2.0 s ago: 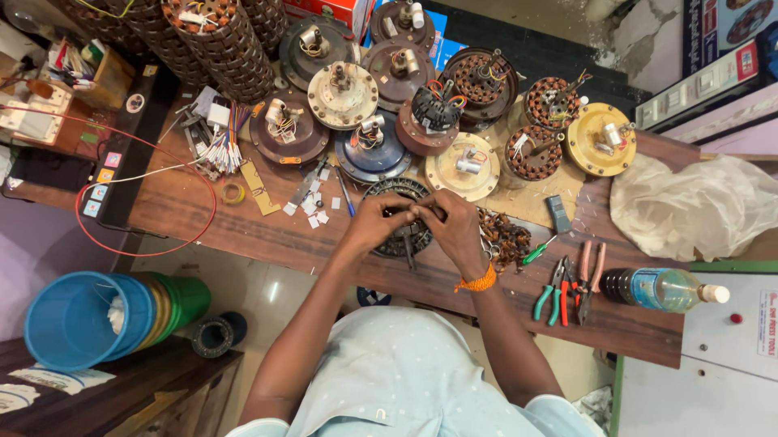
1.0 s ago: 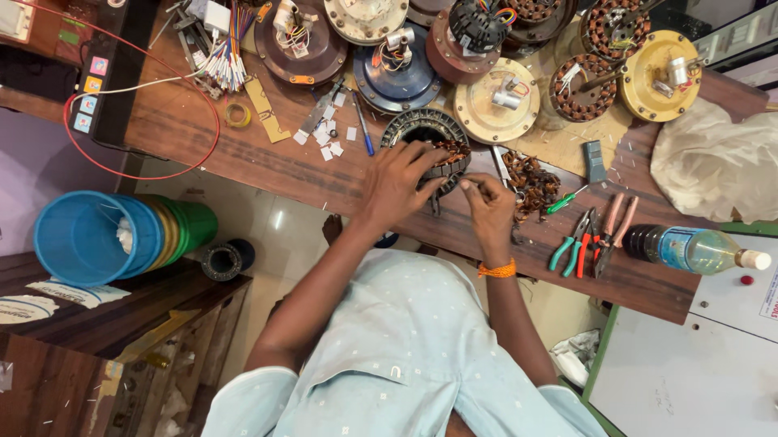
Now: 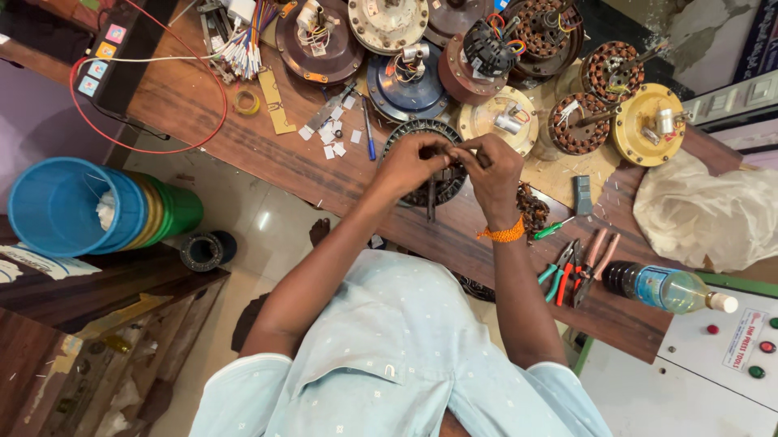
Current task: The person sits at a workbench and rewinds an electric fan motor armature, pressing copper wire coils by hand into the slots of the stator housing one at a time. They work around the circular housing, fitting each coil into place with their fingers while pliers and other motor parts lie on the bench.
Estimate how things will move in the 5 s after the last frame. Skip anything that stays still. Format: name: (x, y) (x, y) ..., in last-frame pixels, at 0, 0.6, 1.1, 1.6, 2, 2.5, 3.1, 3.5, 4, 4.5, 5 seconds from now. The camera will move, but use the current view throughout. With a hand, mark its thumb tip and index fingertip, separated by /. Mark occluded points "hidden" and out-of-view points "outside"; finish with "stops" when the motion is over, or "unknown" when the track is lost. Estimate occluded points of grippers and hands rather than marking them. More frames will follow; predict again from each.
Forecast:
left hand: (453, 160)/(455, 151) (451, 165)/(460, 157) (434, 175)/(441, 166) (435, 172)/(437, 164) (439, 189)/(430, 164) (447, 176)/(425, 165) (446, 171)/(450, 163) (439, 174)/(444, 165) (438, 177)/(445, 167) (448, 189)/(445, 165) (454, 168)/(446, 150)
right hand: (454, 147)/(464, 145) (458, 152)/(469, 160) (459, 182)/(462, 186) (437, 204)/(437, 211) (465, 190)/(466, 188) (451, 158)/(453, 150) (445, 158)/(457, 159) (452, 176)/(461, 182) (443, 198)/(442, 201) (470, 182)/(472, 180) (453, 152)/(458, 148)

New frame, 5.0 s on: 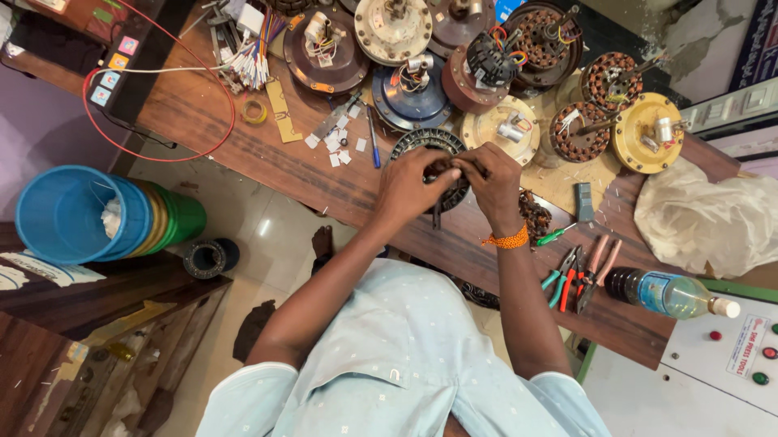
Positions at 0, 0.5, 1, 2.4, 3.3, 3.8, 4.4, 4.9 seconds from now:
left hand: (457, 176)/(449, 158) (436, 175)/(442, 165) (436, 182)/(441, 174) (434, 177)/(439, 169) (447, 198)/(446, 173) (456, 175)/(459, 168) (431, 184)/(439, 175) (447, 198)/(443, 175)
right hand: (457, 160)/(461, 156) (448, 182)/(456, 180) (443, 206)/(443, 213) (445, 190)/(449, 188) (467, 185)/(468, 183) (456, 157)/(464, 152) (435, 205)/(436, 210) (461, 191)/(464, 187)

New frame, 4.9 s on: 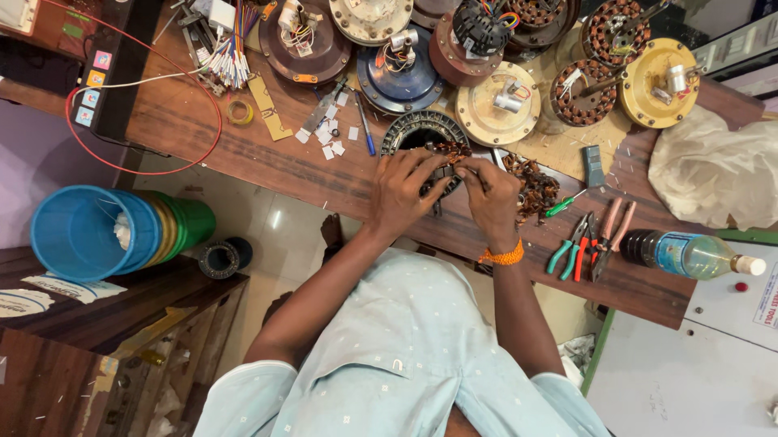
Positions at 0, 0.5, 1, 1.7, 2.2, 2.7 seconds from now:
left hand: (447, 179)/(440, 156) (445, 176)/(439, 154) (443, 175)/(436, 153) (455, 158)/(457, 145) (432, 163)/(439, 153) (437, 159)/(445, 152)
right hand: (461, 169)/(464, 165) (462, 166)/(467, 163) (456, 161)/(462, 156) (447, 141)/(461, 138) (451, 179)/(463, 173) (446, 187)/(451, 188)

